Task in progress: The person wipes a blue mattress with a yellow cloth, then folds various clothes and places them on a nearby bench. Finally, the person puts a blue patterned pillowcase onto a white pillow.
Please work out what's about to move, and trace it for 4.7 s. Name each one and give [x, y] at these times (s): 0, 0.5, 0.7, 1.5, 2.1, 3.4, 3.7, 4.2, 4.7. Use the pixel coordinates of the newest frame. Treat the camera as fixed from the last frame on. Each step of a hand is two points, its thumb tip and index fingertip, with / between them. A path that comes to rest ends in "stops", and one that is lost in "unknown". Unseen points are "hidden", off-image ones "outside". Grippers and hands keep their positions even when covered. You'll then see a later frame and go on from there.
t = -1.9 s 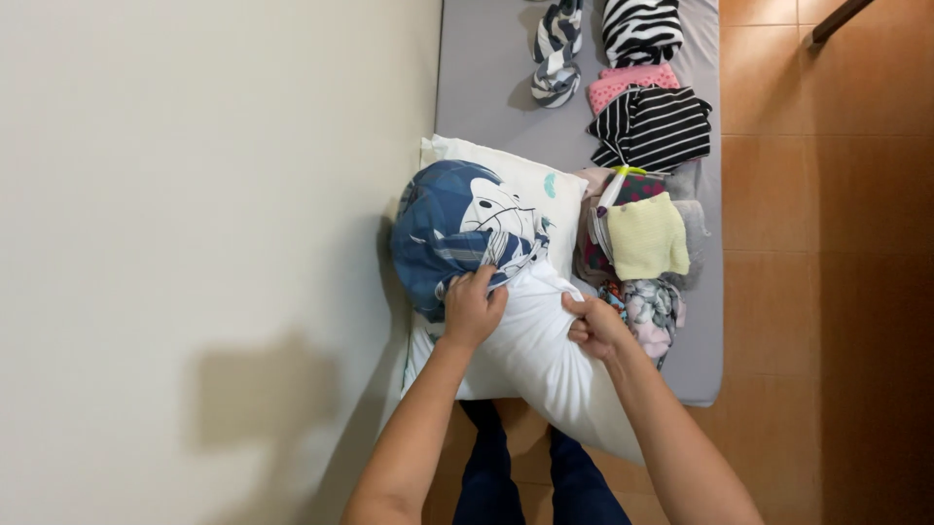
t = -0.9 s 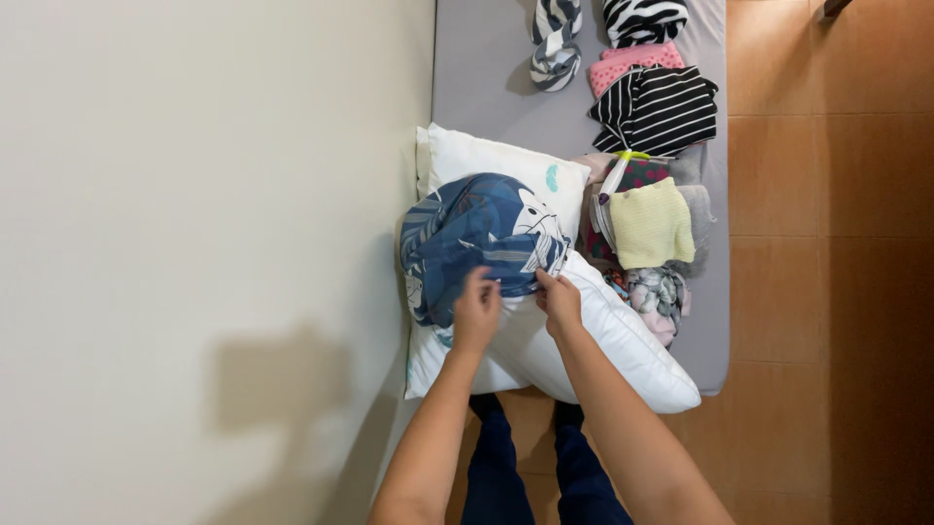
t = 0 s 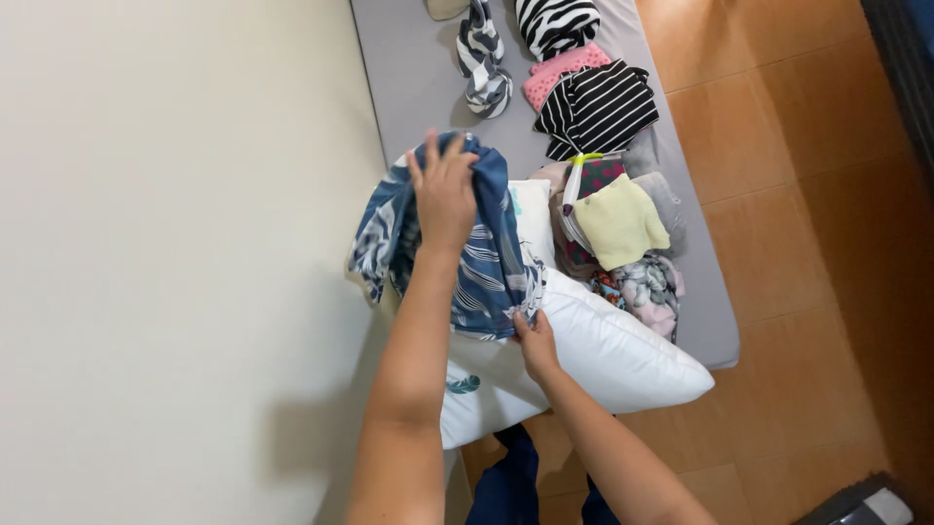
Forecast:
blue leaf-patterned pillowcase: [464, 241] [487, 241] [486, 239] [482, 235] [426, 250] [392, 262] [390, 260] [336, 324] [368, 335]
white pillow with dark corner label: [591, 335] [592, 326] [587, 322] [583, 311] [527, 308] [507, 306] [504, 306] [483, 384] [525, 400]
left hand: [468, 174]/[477, 166] [518, 316]/[513, 289] [512, 310]/[509, 301] [510, 325]/[508, 309] [456, 322]/[447, 313] [416, 344]/[416, 331] [422, 362]/[419, 346] [377, 365]/[379, 351] [361, 369]/[342, 357]
right hand: [516, 311]/[516, 307] [542, 294]/[537, 300] [536, 297]/[536, 301] [547, 299]/[552, 295] [531, 263]/[534, 263] [449, 380]/[440, 377] [443, 382]/[435, 370] [462, 416]/[446, 411] [479, 387]/[467, 389]

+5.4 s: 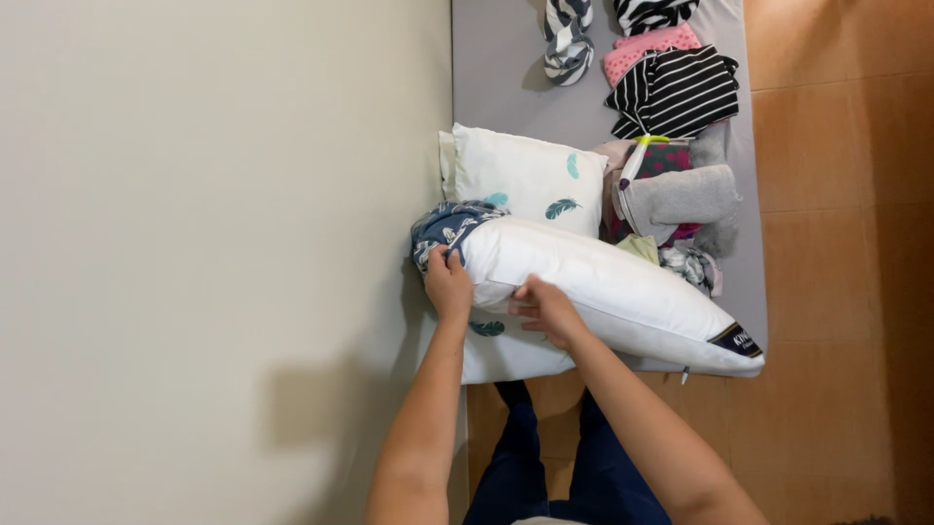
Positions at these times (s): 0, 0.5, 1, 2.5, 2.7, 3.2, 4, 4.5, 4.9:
blue leaf-patterned pillowcase: [448, 233] [442, 242] [452, 257] [458, 260] [456, 253] [460, 247] [475, 252] [461, 244] [460, 234]
white pillow with dark corner label: [587, 287] [587, 282] [592, 300] [589, 299] [590, 293] [588, 286] [616, 271] [599, 256] [590, 255]
left hand: [455, 250]/[450, 247] [470, 249]/[466, 246] [499, 265]/[504, 262] [508, 293]/[513, 282] [503, 292]/[501, 271] [478, 276]/[471, 268] [536, 254]/[532, 249] [521, 263]/[522, 244] [462, 238]/[463, 229]
right hand: [540, 275]/[529, 294] [498, 282]/[499, 247] [496, 278]/[493, 263] [516, 271]/[513, 275] [518, 248]/[520, 256] [525, 300]/[527, 279] [541, 260]/[543, 252] [532, 252]/[524, 239] [524, 243]/[528, 249]

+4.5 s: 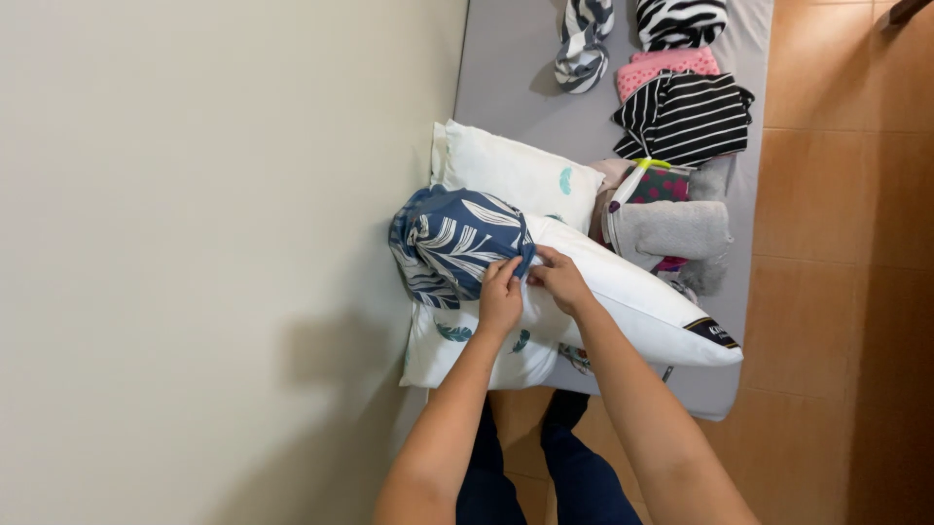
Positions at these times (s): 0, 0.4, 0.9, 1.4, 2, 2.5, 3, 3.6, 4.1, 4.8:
blue leaf-patterned pillowcase: [460, 244] [460, 232] [464, 243] [422, 257] [408, 276] [429, 293] [455, 297] [450, 271] [451, 275] [453, 293]
white pillow with dark corner label: [598, 287] [589, 283] [571, 301] [522, 323] [509, 341] [536, 361] [558, 350] [558, 324] [557, 329] [555, 341]
left hand: [518, 277]/[522, 258] [463, 239]/[465, 230] [418, 218]/[415, 222] [365, 209]/[370, 211] [397, 314]/[425, 289] [409, 353]/[432, 337] [452, 370]/[463, 347] [538, 276]/[523, 275] [520, 277]/[519, 278] [520, 331]/[524, 324]
right hand: [531, 266]/[525, 250] [524, 253]/[526, 259] [537, 273]/[534, 280] [512, 286]/[511, 294] [482, 324]/[490, 333] [491, 318]/[486, 324] [523, 293]/[514, 297] [526, 306]/[524, 301] [553, 268]/[564, 248] [559, 307]/[558, 279]

